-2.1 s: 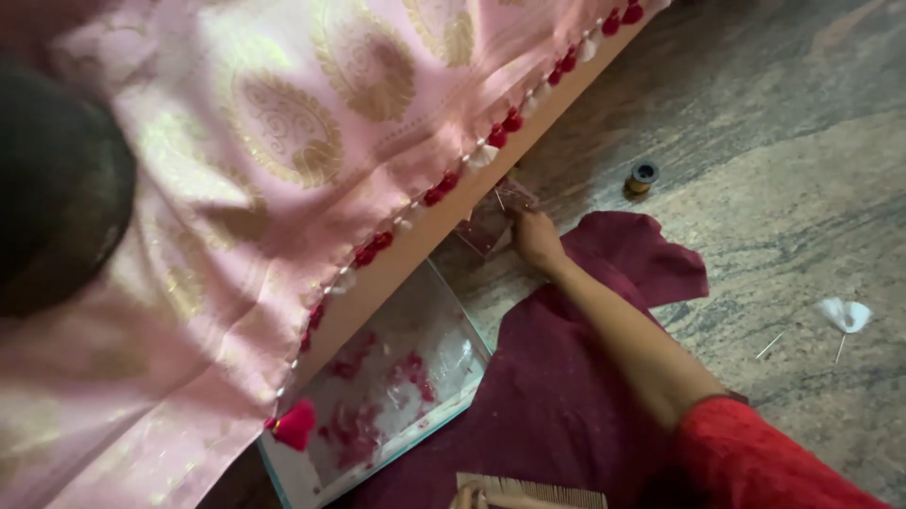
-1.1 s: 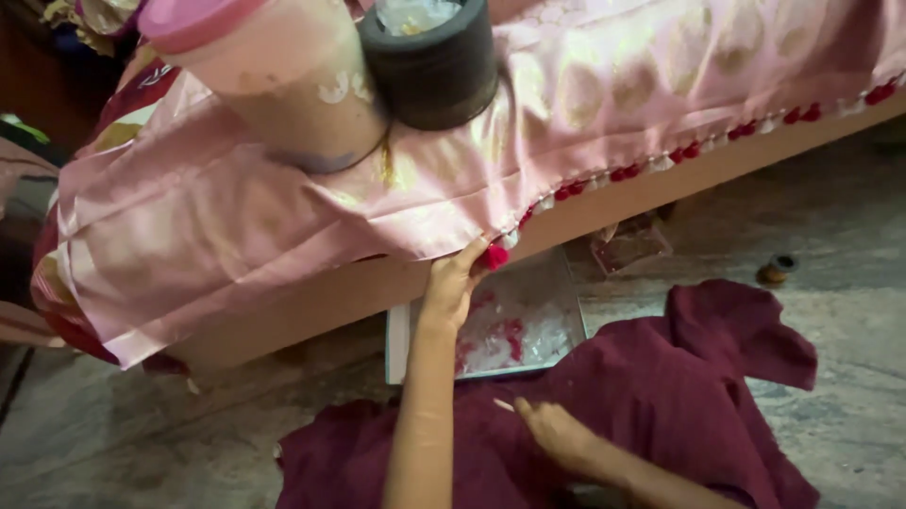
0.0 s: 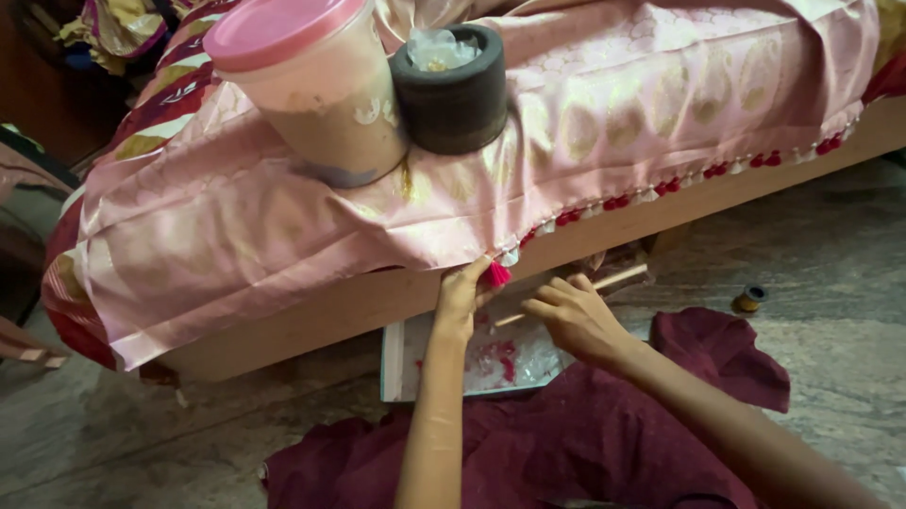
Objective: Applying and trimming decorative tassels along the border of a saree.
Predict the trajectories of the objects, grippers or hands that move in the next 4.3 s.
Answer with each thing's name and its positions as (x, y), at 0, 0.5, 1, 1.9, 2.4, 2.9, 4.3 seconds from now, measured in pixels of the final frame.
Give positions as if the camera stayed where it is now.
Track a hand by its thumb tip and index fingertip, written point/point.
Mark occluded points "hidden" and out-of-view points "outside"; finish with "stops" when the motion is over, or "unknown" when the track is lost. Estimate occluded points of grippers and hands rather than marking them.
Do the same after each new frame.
wooden comb: (573, 294) (592, 289) (568, 440) (590, 309) hidden hidden (538, 502)
black-handled scissors: hidden hidden hidden hidden outside outside (574, 254)
left hand: (485, 258)/(494, 257) (492, 259)/(498, 258) (498, 262)/(506, 269) (501, 263)/(501, 254) (496, 263)/(503, 260) (501, 269)/(509, 272) (491, 270)/(503, 268)
right hand: (553, 317)/(527, 306) (537, 265)/(523, 265) (520, 428)/(509, 410) (536, 297)/(524, 297) outside outside (614, 294)/(605, 254)

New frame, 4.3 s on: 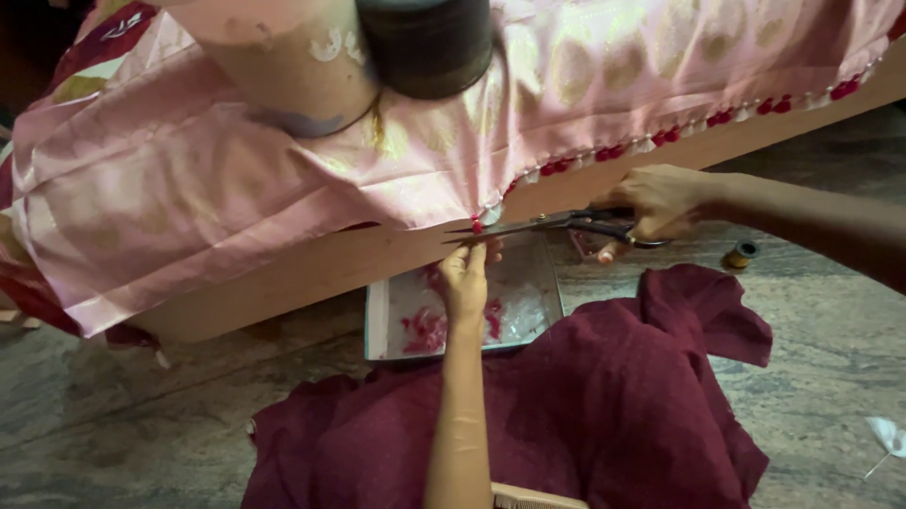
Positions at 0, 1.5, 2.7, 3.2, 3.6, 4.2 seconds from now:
black-handled scissors: (566, 222) (574, 230) (638, 463) (618, 461) stops
pink and gold saree with tassels: (428, 150) (432, 155) (427, 160) (417, 160) (418, 168) (411, 171)
left hand: (479, 239)/(492, 236) (482, 244)/(494, 244) (460, 245)/(458, 222) (468, 235)/(471, 231) (482, 230)/(484, 226) (481, 234)/(483, 232)
right hand: (609, 262)/(599, 218) (611, 272)/(596, 239) (668, 476)/(679, 465) (500, 250)/(489, 237) (567, 190)/(552, 192) (518, 227)/(512, 214)

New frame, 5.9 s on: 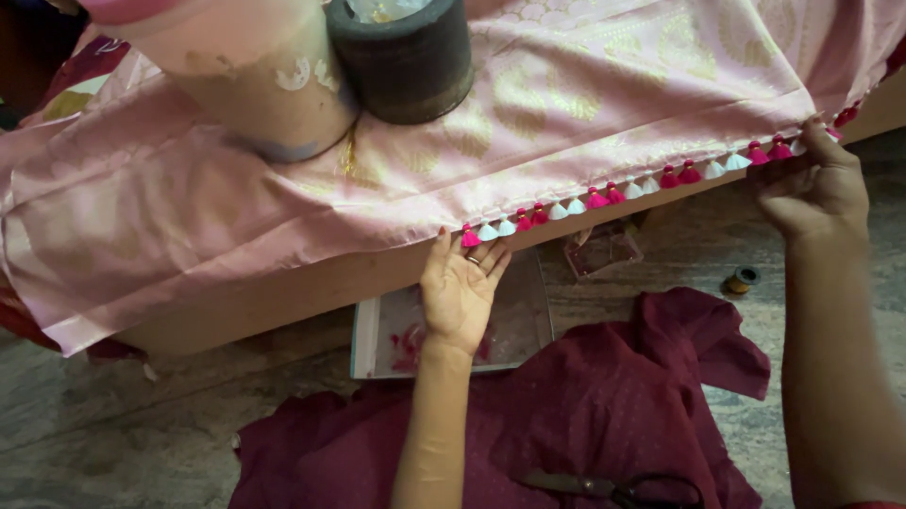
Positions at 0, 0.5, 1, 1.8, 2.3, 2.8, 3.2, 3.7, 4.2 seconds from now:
black-handled scissors: (613, 489) (613, 489) (640, 489) (643, 247) (647, 225) (635, 217) (641, 215) stops
pink and gold saree with tassels: (408, 170) (408, 174) (407, 166) (419, 158) (423, 161) stops
left hand: (438, 235)/(476, 218) (455, 236)/(476, 223) (471, 217)/(468, 220) (483, 220)/(485, 216) (483, 227)/(486, 230) (487, 228)/(491, 229) (488, 228)/(493, 231) (493, 225)/(496, 221) (495, 226)/(500, 226)
right hand: (817, 120)/(805, 120) (631, 375)/(623, 367) (700, 494)/(681, 483) (690, 287)/(676, 261) (681, 274)/(660, 240) (675, 259)/(668, 244) (678, 258)/(688, 244) (683, 255)/(662, 230) (684, 253)/(682, 231)

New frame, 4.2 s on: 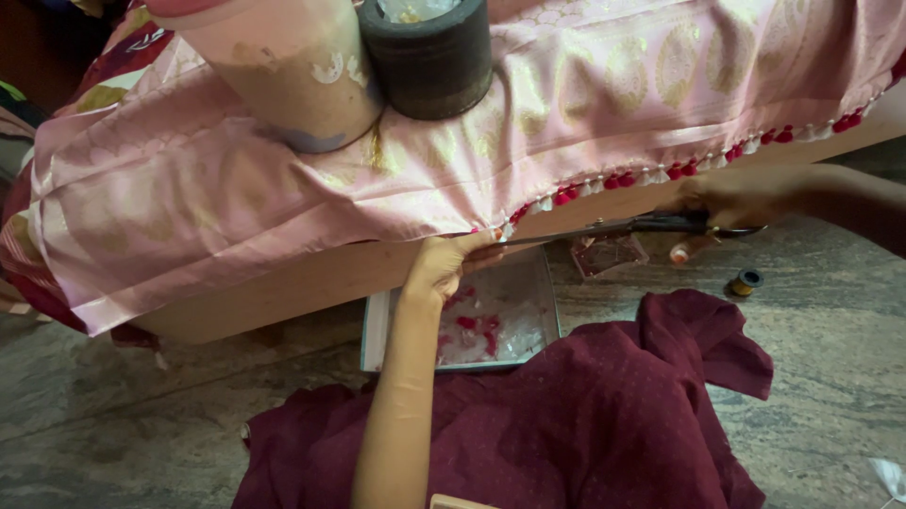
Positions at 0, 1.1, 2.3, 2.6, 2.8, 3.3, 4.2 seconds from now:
black-handled scissors: (631, 225) (676, 264) (632, 249) (628, 245) (622, 241) (607, 239) (608, 240)
left hand: (491, 234)/(496, 234) (469, 228)/(477, 223) (478, 237)/(476, 230) (478, 242)/(474, 233) (477, 241)/(474, 235) (479, 245)/(486, 244) (481, 244)/(487, 242)
right hand: (677, 264)/(675, 242) (687, 313)/(694, 294) (679, 289)/(701, 282) (688, 284)/(655, 251) (677, 265)/(649, 232) (662, 268)/(649, 227) (661, 272)/(664, 264)

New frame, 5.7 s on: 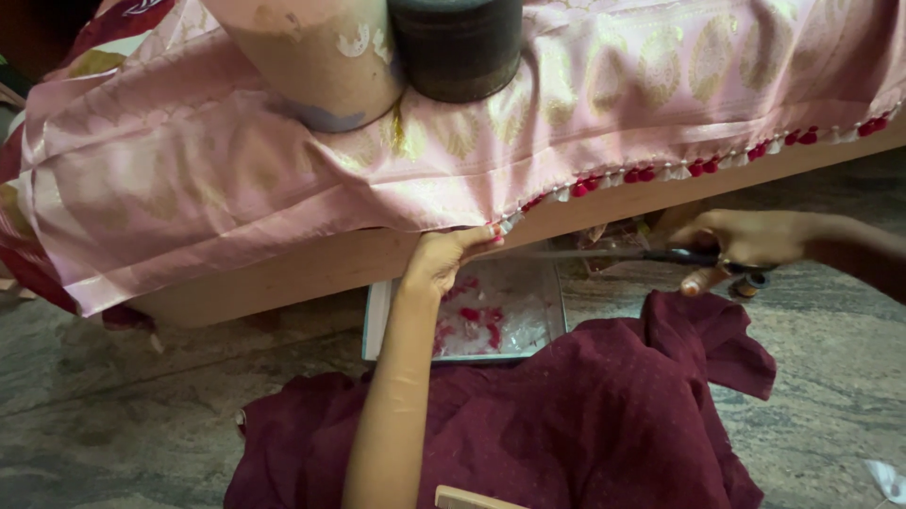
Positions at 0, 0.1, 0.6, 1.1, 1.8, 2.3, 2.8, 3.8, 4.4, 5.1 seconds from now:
black-handled scissors: (640, 254) (639, 248) (620, 240) (660, 327) (652, 419) stops
left hand: (491, 231)/(493, 228) (491, 232)/(494, 229) (498, 232)/(499, 227) (488, 227)/(490, 221) (502, 242)/(504, 239) (500, 241)/(501, 241) (505, 250)/(507, 245) (575, 240)/(534, 231) (519, 230)/(517, 224) (513, 224)/(515, 224)
right hand: (686, 293)/(679, 273) (683, 286)/(672, 245) (665, 282)/(647, 256) (668, 365)/(677, 351) (592, 364)/(594, 341) (541, 264)/(534, 257) (512, 239)/(509, 237) (533, 251)/(515, 238) (539, 232)/(532, 231) (542, 237)/(541, 237)

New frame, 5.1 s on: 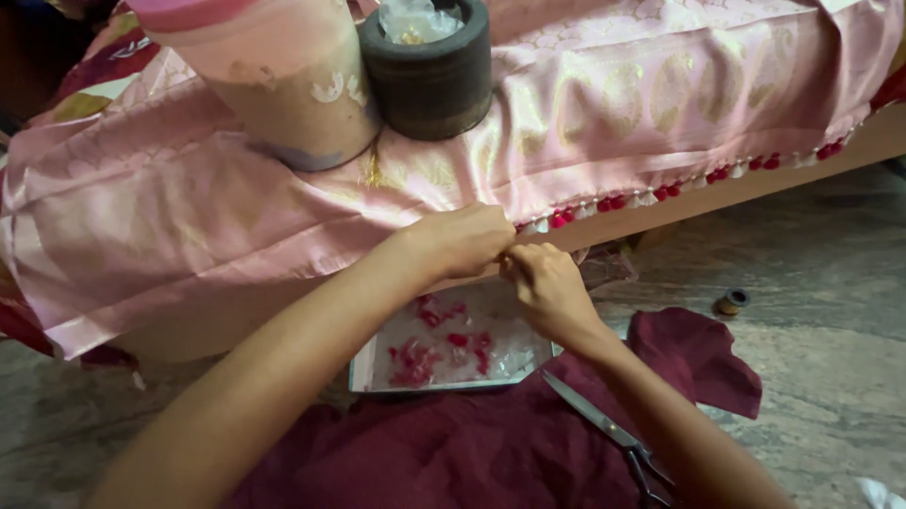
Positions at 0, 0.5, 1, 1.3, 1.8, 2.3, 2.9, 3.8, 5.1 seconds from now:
black-handled scissors: (623, 440) (614, 425) (630, 391) (640, 368) (587, 300) (582, 298) (582, 297) (599, 304) (601, 297)
left hand: (483, 254)/(485, 254) (494, 259)/(511, 256) (499, 231)/(511, 237) (492, 224)/(508, 229) (488, 225)/(505, 232) (486, 227)/(504, 229) (487, 226)/(503, 230) (476, 212)/(490, 216) (474, 225)/(488, 226)
right hand: (510, 267)/(510, 266) (626, 431)/(613, 403) unknown

